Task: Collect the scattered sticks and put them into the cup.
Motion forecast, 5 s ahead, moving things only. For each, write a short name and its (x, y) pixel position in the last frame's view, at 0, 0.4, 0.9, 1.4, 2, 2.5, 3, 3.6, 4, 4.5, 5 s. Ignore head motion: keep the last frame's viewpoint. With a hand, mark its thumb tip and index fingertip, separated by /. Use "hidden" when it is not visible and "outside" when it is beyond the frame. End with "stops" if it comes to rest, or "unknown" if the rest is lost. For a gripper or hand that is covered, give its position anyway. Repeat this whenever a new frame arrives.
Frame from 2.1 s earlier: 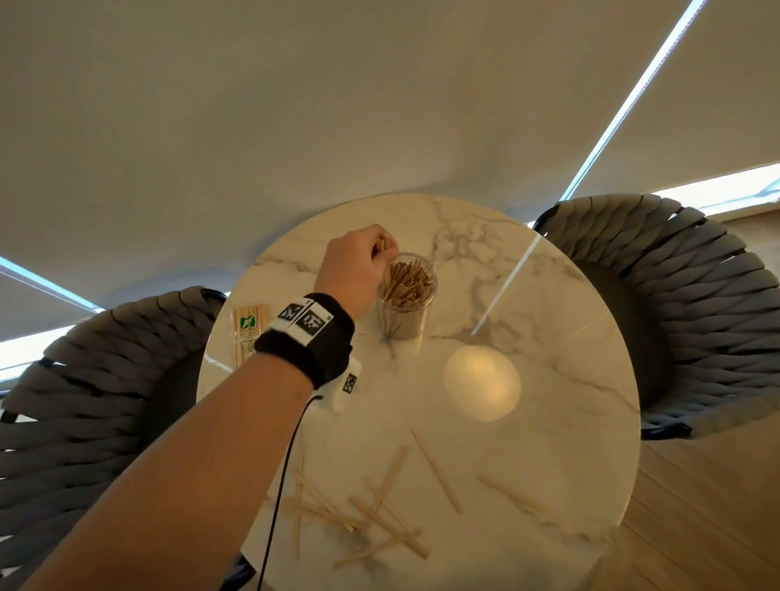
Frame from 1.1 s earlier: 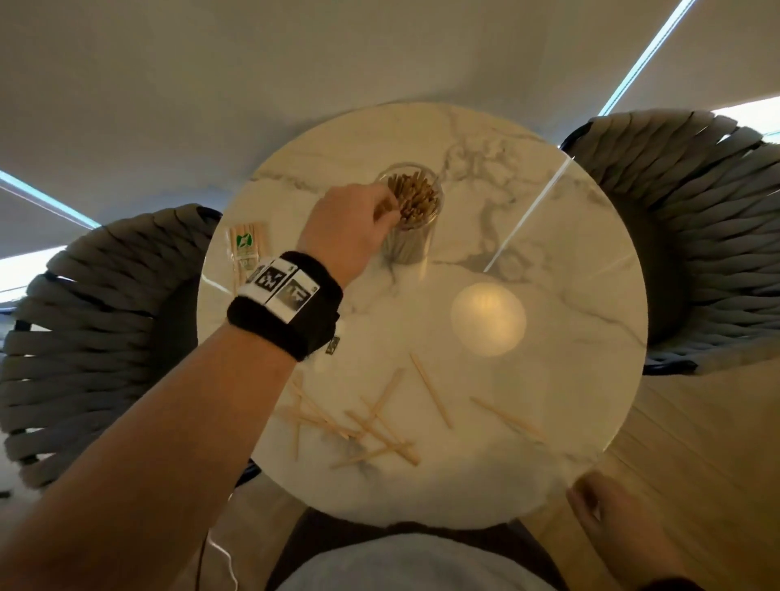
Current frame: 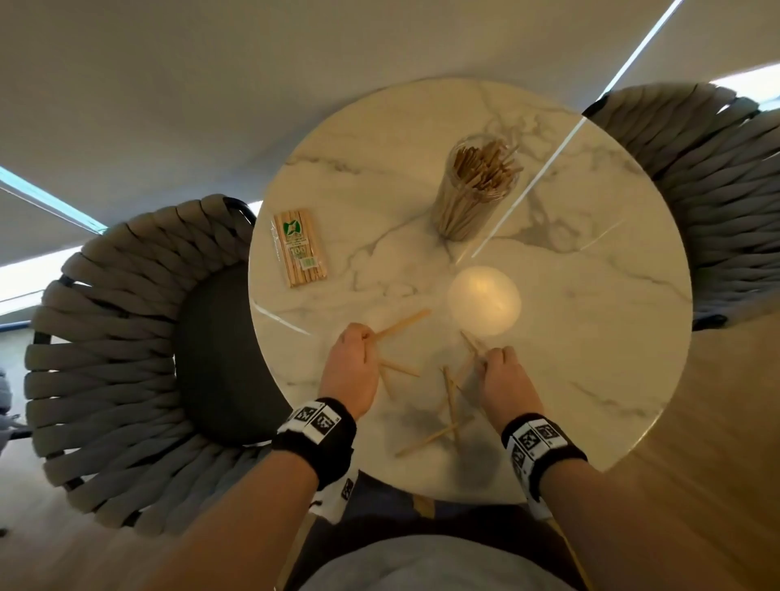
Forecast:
small bunch of wooden sticks: (380, 341) (367, 346) (398, 342) (419, 326) (493, 322) (486, 353) (423, 382) (407, 415) (441, 339) (451, 324) (469, 282)
few wooden sticks: (477, 350) (484, 337) (454, 367) (492, 339) (503, 309) hidden hidden hidden hidden hidden hidden
wooden stick: (433, 437) (433, 437) (433, 437) (433, 437) (433, 437) (433, 437) (433, 437) (400, 417) hidden hidden hidden
wooden stick: hidden hidden hidden hidden hidden (450, 305) (471, 342) (493, 380) (513, 300) hidden hidden
left hand: (367, 341)/(374, 340) (385, 354)/(360, 373) (389, 386)/(393, 365) (423, 339)/(424, 335) (484, 313)/(508, 318) (487, 343)/(483, 379) (438, 402)/(422, 399) (420, 416)/(414, 404) (446, 318)/(460, 334) (447, 299)/(467, 316) (474, 259)/(489, 283)
right hand: (489, 367)/(492, 369) (482, 353)/(487, 359) (466, 380)/(463, 375) (493, 332)/(484, 330) (492, 308)/(479, 320) (489, 302)/(474, 316) (457, 321)/(457, 316) (515, 396)/(507, 389) (514, 318)/(504, 321) (482, 352)/(470, 331) (481, 349)/(480, 355)

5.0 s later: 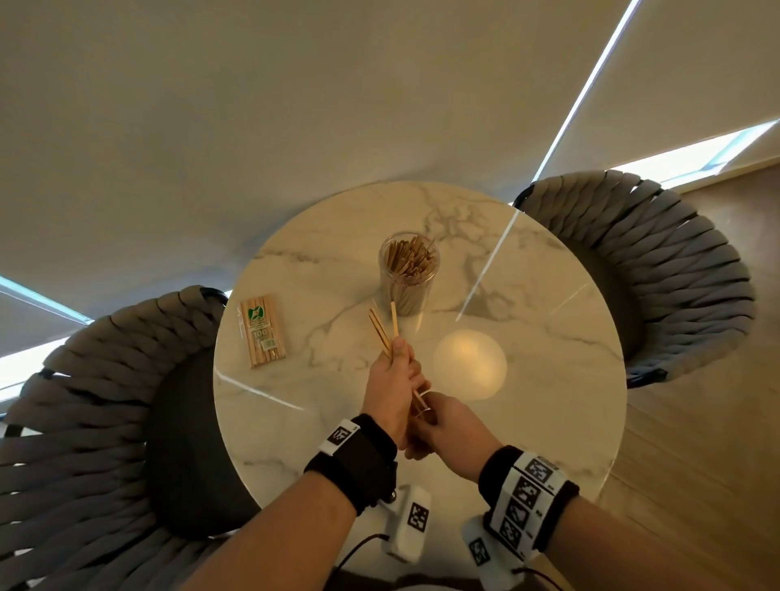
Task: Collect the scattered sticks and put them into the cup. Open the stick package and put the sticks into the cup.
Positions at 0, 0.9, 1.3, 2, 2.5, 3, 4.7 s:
small bunch of wooden sticks: (397, 357) (418, 436) (399, 384) (406, 323) hidden hidden hidden
left hand: (398, 337)/(412, 357) (444, 385)/(443, 418) (377, 328)/(391, 368) (405, 301)/(410, 313) unknown
right hand: (410, 418)/(410, 425) (429, 362)/(413, 371) (400, 430)/(415, 403) (484, 441)/(498, 449) unknown

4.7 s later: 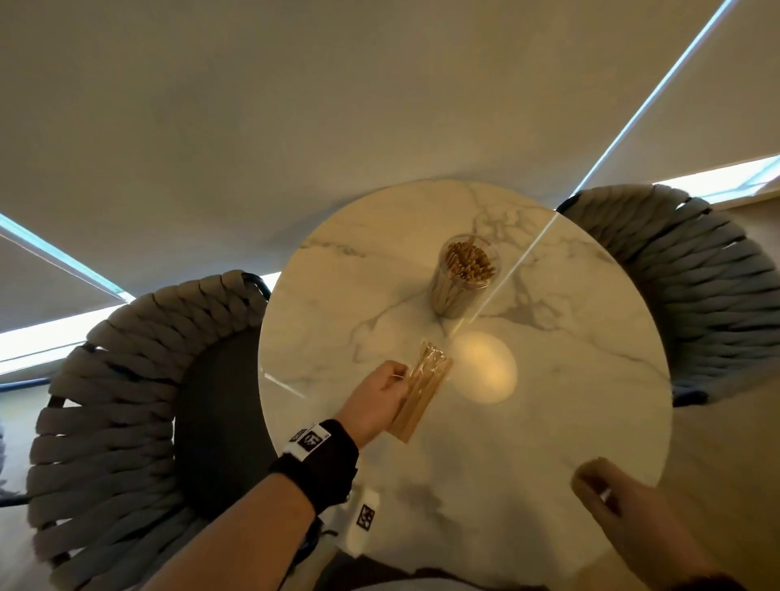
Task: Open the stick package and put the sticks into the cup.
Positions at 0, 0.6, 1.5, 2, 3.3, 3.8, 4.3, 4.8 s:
clear stick package with green label: hidden (475, 437) (502, 431) (509, 424) hidden hidden hidden (380, 413)
thick bundle of wooden sticks: hidden (472, 434) (502, 429) (504, 423) (457, 429) (405, 403) (458, 379) (451, 411)

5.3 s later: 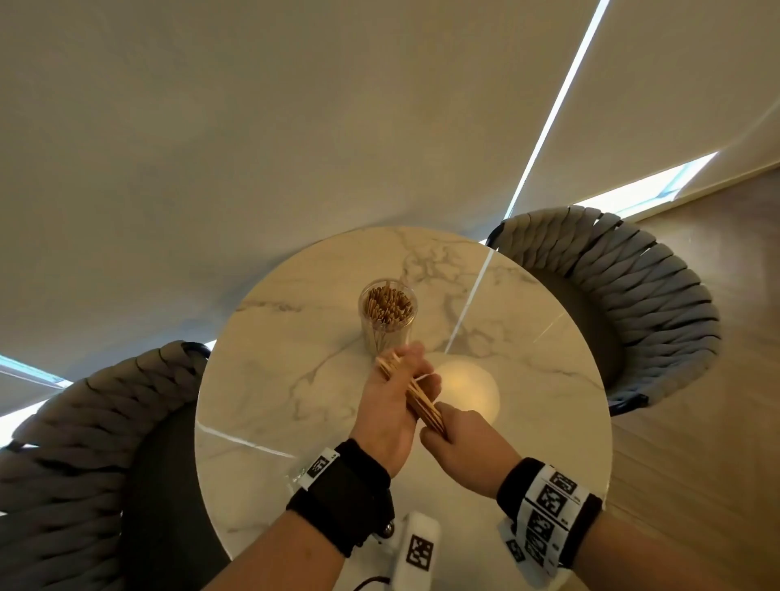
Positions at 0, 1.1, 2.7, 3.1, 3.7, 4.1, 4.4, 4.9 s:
thick bundle of wooden sticks: (412, 392) (449, 385) (446, 401) (449, 380) hidden hidden hidden hidden
left hand: (418, 348)/(417, 358) (463, 336)/(462, 364) (430, 346)/(450, 365) (463, 363)/(461, 372) unknown
right hand: (422, 432)/(434, 441) (434, 452)/(446, 448) (434, 433)/(456, 449) (438, 405)/(448, 428) unknown

